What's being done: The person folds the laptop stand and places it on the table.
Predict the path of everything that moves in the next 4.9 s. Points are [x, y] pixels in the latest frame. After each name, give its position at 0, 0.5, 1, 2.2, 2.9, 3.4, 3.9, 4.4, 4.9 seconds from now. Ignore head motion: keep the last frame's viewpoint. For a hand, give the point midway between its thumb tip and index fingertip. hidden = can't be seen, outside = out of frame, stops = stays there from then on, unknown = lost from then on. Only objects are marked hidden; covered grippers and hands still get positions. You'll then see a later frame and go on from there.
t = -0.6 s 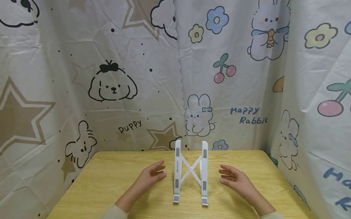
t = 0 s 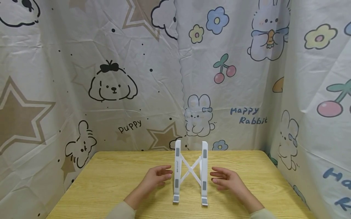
left hand: [171, 169] [175, 170] [176, 172] [178, 172] [182, 171] [187, 172] [187, 172] [187, 174] [188, 185]
right hand: [211, 171] [207, 173] [205, 174] [202, 174] [196, 173] [195, 173] [195, 173] [198, 167] [198, 140]

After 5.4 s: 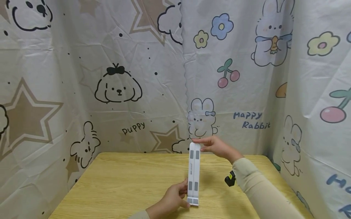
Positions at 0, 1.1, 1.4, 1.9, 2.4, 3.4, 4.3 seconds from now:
white folding laptop stand: [194, 175] [201, 175] [202, 175] [202, 176] [205, 176] [206, 177] [202, 178]
right hand: [195, 145] [207, 148] [210, 149] [209, 149] [215, 152] [217, 155] [213, 158]

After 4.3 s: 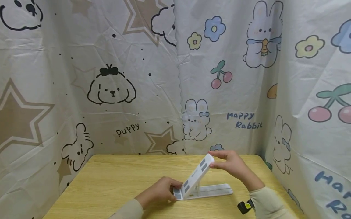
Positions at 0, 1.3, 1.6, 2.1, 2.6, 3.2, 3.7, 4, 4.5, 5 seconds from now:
white folding laptop stand: [197, 178] [196, 181] [196, 181] [195, 181] [194, 180] [193, 179] [191, 178] stops
left hand: [180, 191] [209, 159] [211, 159] [209, 158] [208, 158] [206, 156] [204, 156] [202, 157] [200, 157] [198, 158]
right hand: [207, 158] [224, 181] [224, 184] [224, 188] [224, 190] [222, 195] [217, 194] [215, 196] [211, 198] [210, 196]

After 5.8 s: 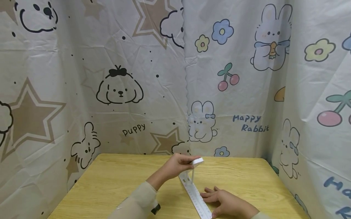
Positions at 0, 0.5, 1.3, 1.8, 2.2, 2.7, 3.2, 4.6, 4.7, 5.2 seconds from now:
white folding laptop stand: [191, 180] [188, 180] [185, 181] stops
left hand: [196, 161] [191, 162] [183, 162] [183, 163] [177, 166] [178, 175] [180, 180] [180, 183] [180, 183] [181, 180]
right hand: [204, 203] [197, 205] [189, 205] [189, 205] [192, 190] [189, 178] [185, 180] stops

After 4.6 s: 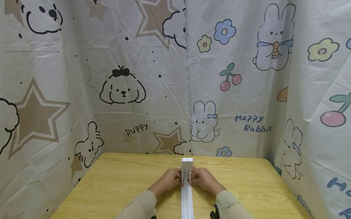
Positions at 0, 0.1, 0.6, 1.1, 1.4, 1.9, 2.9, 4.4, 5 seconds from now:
white folding laptop stand: [186, 179] [186, 179] [186, 179] [186, 179] [187, 179] [187, 180] [186, 180] [187, 191] [187, 194]
left hand: [182, 182] [182, 182] [183, 179] [183, 177] [183, 175] [184, 170] [184, 169] [184, 182] [184, 185]
right hand: [190, 181] [190, 181] [189, 180] [189, 178] [188, 175] [188, 171] [188, 170] [188, 182] [188, 184]

